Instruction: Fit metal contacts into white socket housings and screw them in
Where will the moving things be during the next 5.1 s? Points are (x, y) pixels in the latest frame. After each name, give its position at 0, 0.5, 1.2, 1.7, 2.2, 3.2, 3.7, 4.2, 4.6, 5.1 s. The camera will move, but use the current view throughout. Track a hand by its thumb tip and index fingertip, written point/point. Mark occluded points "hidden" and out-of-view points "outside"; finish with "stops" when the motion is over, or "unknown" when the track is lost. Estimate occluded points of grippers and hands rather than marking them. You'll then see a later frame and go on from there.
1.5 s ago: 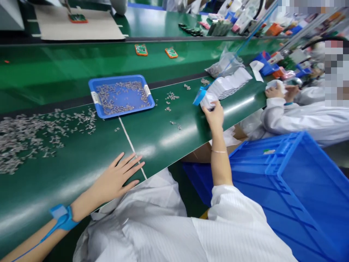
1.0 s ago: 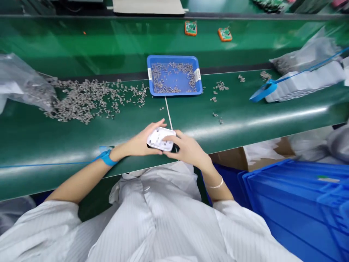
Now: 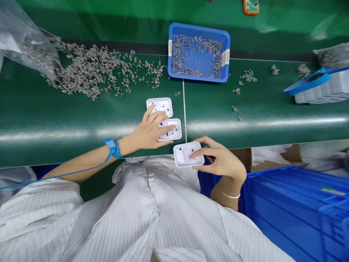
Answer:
white socket housing: (189, 154) (164, 146) stops
small black screwdriver: (208, 159) (215, 114) (223, 66) (211, 77) (180, 117) (180, 117) (191, 110) (175, 100) (168, 96) (168, 104)
small metal contact: hidden hidden hidden (192, 71) (161, 111) (162, 110) (172, 104) (159, 102) stops
small metal contact: hidden hidden hidden hidden hidden hidden (157, 107) (147, 98) (151, 101) (152, 103)
left hand: (172, 142)/(174, 128) (169, 142)/(173, 126) (168, 137)/(174, 127) (168, 130)/(173, 110) (161, 111)/(163, 108) (162, 112)/(163, 113) (157, 106)/(156, 110) (145, 99)/(145, 102) (149, 102)/(151, 105) (150, 104)/(152, 106)
right hand: (193, 166)/(191, 158) (172, 156)/(168, 143) (213, 67)/(215, 68) (198, 70)/(191, 72) (167, 111)/(163, 109) (166, 110)/(162, 109) (170, 106)/(171, 105) (162, 101)/(161, 101) (158, 98)/(160, 100) (165, 102)/(160, 103)

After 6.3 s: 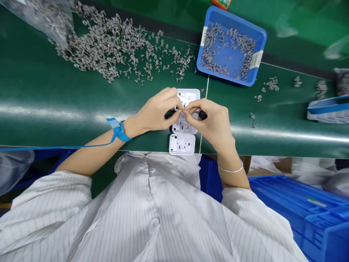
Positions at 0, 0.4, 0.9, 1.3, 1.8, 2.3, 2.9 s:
small black screwdriver: (202, 115) (191, 120) (188, 122) (217, 110) (217, 87) (196, 143) (185, 146)
small metal contact: (183, 110) (179, 116) (178, 116) hidden hidden hidden hidden
small metal contact: hidden (202, 91) (202, 91) (202, 91) (202, 91) (179, 140) (176, 138)
left hand: (185, 117)/(183, 109) (182, 132)/(193, 104) (180, 130)/(190, 109) (182, 132)/(192, 108) (183, 134)/(197, 105) (176, 150)/(193, 127) (176, 148)/(189, 129)
right hand: (187, 113)/(185, 112) (181, 118)/(180, 117) (180, 118)/(181, 117) (202, 104)/(196, 101) (205, 85)/(203, 93) (181, 140)/(182, 139) (178, 139)/(179, 141)

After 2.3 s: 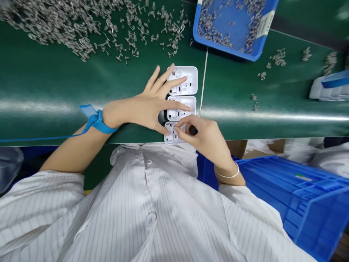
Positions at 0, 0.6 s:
small black screwdriver: (193, 130) (181, 135)

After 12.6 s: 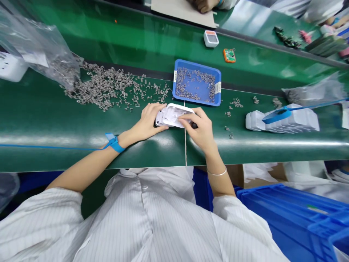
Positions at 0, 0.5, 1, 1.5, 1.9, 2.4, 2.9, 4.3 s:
white socket housing: (179, 116) (182, 164) (170, 153) stops
small black screwdriver: (194, 124) (198, 166) (180, 156) (220, 110) (217, 97) (214, 100) (179, 127) (190, 109)
small metal contact: hidden hidden hidden hidden hidden (203, 95) (163, 121) hidden
left hand: (169, 128)/(167, 106) (172, 147)/(167, 140) (170, 145)/(174, 126) (167, 143)/(167, 138) (169, 145)/(172, 135) (166, 133)/(170, 122) (164, 120)/(166, 119) (158, 118)/(158, 105)
right hand: (180, 120)/(178, 119) (184, 166)/(182, 166) (173, 150)/(176, 150) (214, 106)/(212, 106) (212, 96)/(211, 95) (205, 95)/(202, 96) (166, 120)/(164, 120) (183, 105)/(179, 104)

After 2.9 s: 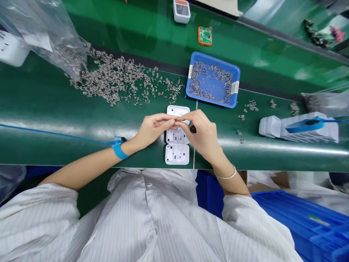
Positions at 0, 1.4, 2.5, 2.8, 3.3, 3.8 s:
small black screwdriver: (193, 129) (204, 110) (201, 126) (196, 135) (195, 138) (186, 131)
small metal contact: hidden hidden (180, 123) (175, 127) (175, 128) (176, 124)
left hand: (177, 122)/(178, 120) (168, 117)/(169, 102) (177, 129)/(186, 114) (177, 130)/(180, 123) (179, 131)/(175, 129) (170, 124)/(175, 123)
right hand: (179, 120)/(176, 120) (197, 105)/(191, 103) (180, 124)/(180, 124) (178, 127)/(174, 127) (180, 133)/(176, 132) (177, 128)/(176, 126)

